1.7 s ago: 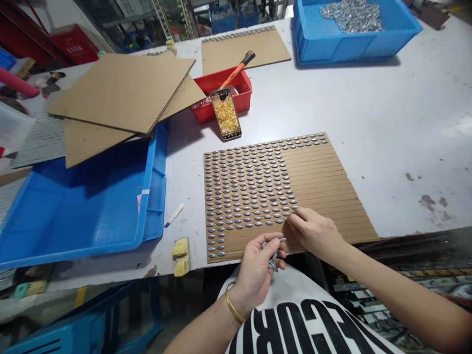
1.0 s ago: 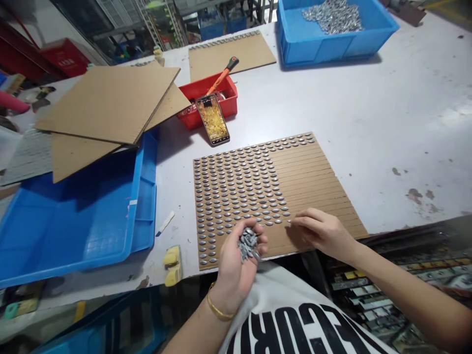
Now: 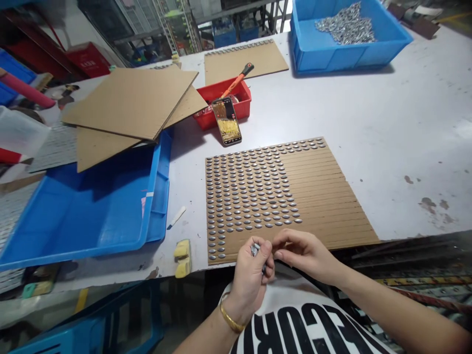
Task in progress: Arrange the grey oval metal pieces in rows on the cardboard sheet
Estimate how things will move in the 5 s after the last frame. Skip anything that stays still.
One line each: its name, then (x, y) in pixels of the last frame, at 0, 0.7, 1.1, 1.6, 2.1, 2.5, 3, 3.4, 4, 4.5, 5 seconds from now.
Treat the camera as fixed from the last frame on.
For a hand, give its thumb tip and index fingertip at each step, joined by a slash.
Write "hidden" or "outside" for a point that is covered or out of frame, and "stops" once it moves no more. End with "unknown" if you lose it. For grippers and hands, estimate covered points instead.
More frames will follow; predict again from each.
handful of grey oval metal pieces: (257, 253) (227, 264) (216, 283) (214, 284) (212, 283) (221, 271) (219, 268) (219, 268) (220, 263) (216, 258) (210, 254)
grey oval metal piece: (274, 252) (236, 252) (240, 245) (233, 239) (233, 237) (229, 236) stops
grey oval metal piece: hidden hidden hidden hidden hidden (269, 179) (265, 180) (265, 179) (264, 181) (260, 194) (259, 197)
left hand: (269, 240)/(265, 250) (237, 257)/(241, 259) (217, 264)/(228, 260) (220, 269)/(224, 269) (213, 261)/(221, 266) (222, 252)/(227, 259) (221, 249)/(226, 256) (222, 248)/(226, 256) (223, 243)/(227, 250) (222, 239)/(226, 247) (217, 235)/(221, 244)
right hand: (278, 254)/(274, 250) (244, 261)/(232, 255) (244, 253)/(235, 252) (238, 246)/(230, 244) (240, 241)/(230, 237) (273, 182)/(271, 182) (268, 179)/(268, 180) (269, 179)/(269, 180) (267, 183)/(269, 182) (266, 194)/(264, 195) (266, 195)/(263, 197)

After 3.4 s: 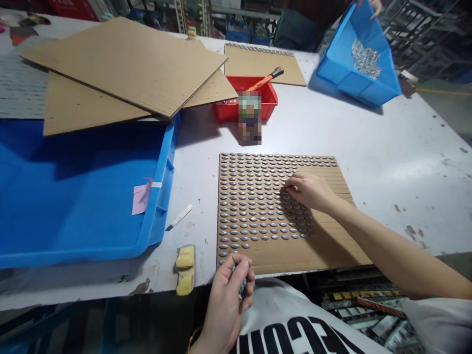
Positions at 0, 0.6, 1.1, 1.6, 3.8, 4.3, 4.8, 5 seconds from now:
handful of grey oval metal pieces: (243, 285) (244, 279) (239, 272) (232, 266) hidden hidden hidden hidden
grey oval metal piece: (285, 187) (294, 189) (285, 202) (283, 204) (283, 188) (287, 185) (284, 181) (284, 181)
left hand: (247, 260)/(248, 269) (250, 254)/(250, 263) (248, 248)/(249, 259) (242, 244)/(243, 254) (280, 187)/(283, 191) stops
right hand: (289, 187)/(287, 188) (298, 192)/(296, 190) (292, 203)/(288, 203) (292, 204)/(287, 205) (296, 206)/(291, 208) (297, 189)/(292, 191) (290, 187)/(285, 187) (288, 186)/(284, 187)

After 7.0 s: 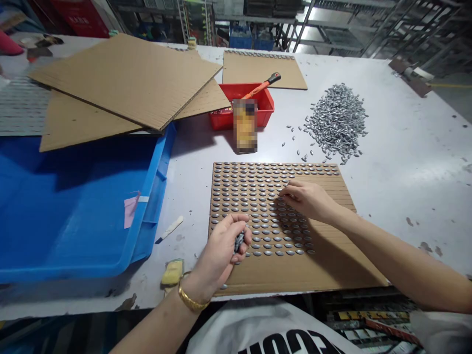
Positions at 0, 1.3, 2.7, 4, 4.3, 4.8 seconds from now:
handful of grey oval metal pieces: (240, 241) (241, 280) (218, 345) (242, 340) (242, 340) (218, 329)
grey oval metal piece: hidden (262, 271) (245, 266) stops
left hand: (247, 225)/(247, 221) (260, 272)/(257, 270) (217, 316)/(224, 303) (249, 315)/(251, 295) (247, 308)/(249, 300) (219, 303)/(224, 302)
right hand: (285, 196)/(282, 199) (287, 259)/(278, 253) (256, 274)/(245, 272) (250, 325)/(249, 308) (253, 320)/(247, 312) (281, 284)/(276, 284)

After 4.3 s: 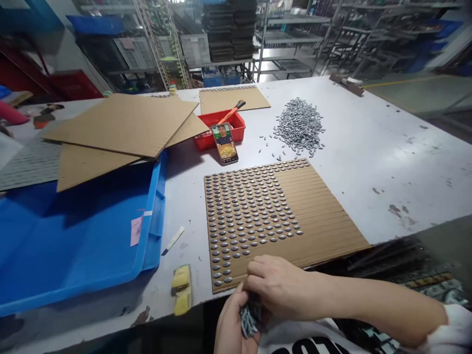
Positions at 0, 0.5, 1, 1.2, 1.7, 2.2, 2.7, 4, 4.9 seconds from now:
handful of grey oval metal pieces: (250, 317) (227, 311) (244, 324) (247, 320) (248, 305) (254, 305) (236, 305) (255, 292) (268, 289)
grey oval metal piece: hidden (269, 256) (256, 254) (257, 254) stops
grey oval metal piece: hidden hidden hidden hidden hidden (249, 282) (276, 254) (266, 249) (266, 247)
left hand: (251, 289)/(252, 283) (226, 290)/(229, 287) (242, 299)/(248, 291) (246, 294)/(251, 290) (247, 285)/(253, 274) (248, 276)/(255, 275) (231, 281)/(237, 279) (264, 282)/(263, 279) (266, 273)/(271, 265)
right hand: (257, 298)/(252, 293) (274, 259)/(271, 261) (265, 260)/(256, 261) (264, 259)/(255, 260) (265, 272)/(254, 268) (263, 285)/(254, 288) (282, 261)/(278, 254) (269, 251)/(271, 255) (289, 258)/(281, 253)

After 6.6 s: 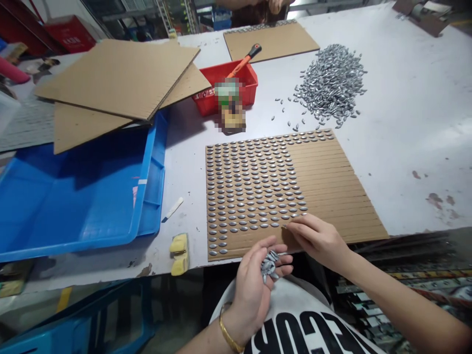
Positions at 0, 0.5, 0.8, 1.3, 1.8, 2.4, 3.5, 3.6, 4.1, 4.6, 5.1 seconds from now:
handful of grey oval metal pieces: (269, 265) (267, 266) (267, 261) (274, 263) (279, 268) (260, 257) (239, 238) (246, 243) (268, 267) (259, 262) (274, 268)
grey oval metal piece: hidden hidden (280, 246) (285, 247) (293, 221) stops
grey oval metal piece: hidden hidden hidden hidden hidden hidden (249, 221) (256, 225) (286, 239) (310, 221) (307, 220)
left hand: (265, 247)/(272, 241) (276, 248)/(280, 249) (277, 248)/(276, 249) (284, 249)/(287, 252) (279, 246)/(281, 250) (256, 238)/(262, 237) (245, 225)/(245, 224) (252, 229)/(252, 226) (266, 249)/(271, 242) (261, 247)/(264, 237) (278, 252)/(282, 243)
right hand: (298, 232)/(286, 229) (297, 229)/(285, 226) (294, 250)/(285, 245) (301, 260)/(286, 253) (307, 228)/(292, 223) (285, 192)/(272, 183) (264, 221)/(252, 213) (271, 238)/(256, 226) (299, 247)/(286, 240) (320, 226)/(313, 222) (319, 225)/(313, 224)

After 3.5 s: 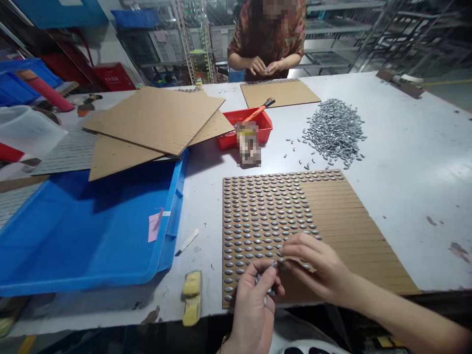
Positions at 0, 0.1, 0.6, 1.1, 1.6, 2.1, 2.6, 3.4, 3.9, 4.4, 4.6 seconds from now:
handful of grey oval metal pieces: (265, 283) (274, 290) (299, 324) (287, 315) (305, 325) (309, 327) (311, 336) (272, 323) (264, 339) (253, 345) (243, 351)
grey oval metal piece: (275, 264) (283, 270) (317, 289) (336, 267) (333, 264) (332, 265) (330, 266) stops
grey oval metal piece: hidden hidden hidden hidden hidden hidden hidden (287, 304) (266, 306) (271, 301) (270, 293)
left hand: (272, 268)/(270, 266) (280, 274)/(278, 270) (295, 300)/(298, 291) (288, 296)/(289, 283) (309, 304)/(310, 293) (309, 303)/(313, 301) (314, 309)/(317, 303) (283, 309)/(276, 306) (267, 311)/(272, 308) (258, 322)/(258, 308) (246, 322)/(245, 313)
right hand: (293, 265)/(280, 257) (301, 288)/(286, 272) (333, 301)/(319, 292) (347, 274)/(338, 268) (347, 272)/(339, 270) (343, 271)/(332, 268) (340, 271)/(331, 271) (300, 318)/(291, 314) (283, 316)/(267, 313) (283, 307)/(276, 308) (282, 303)/(273, 301)

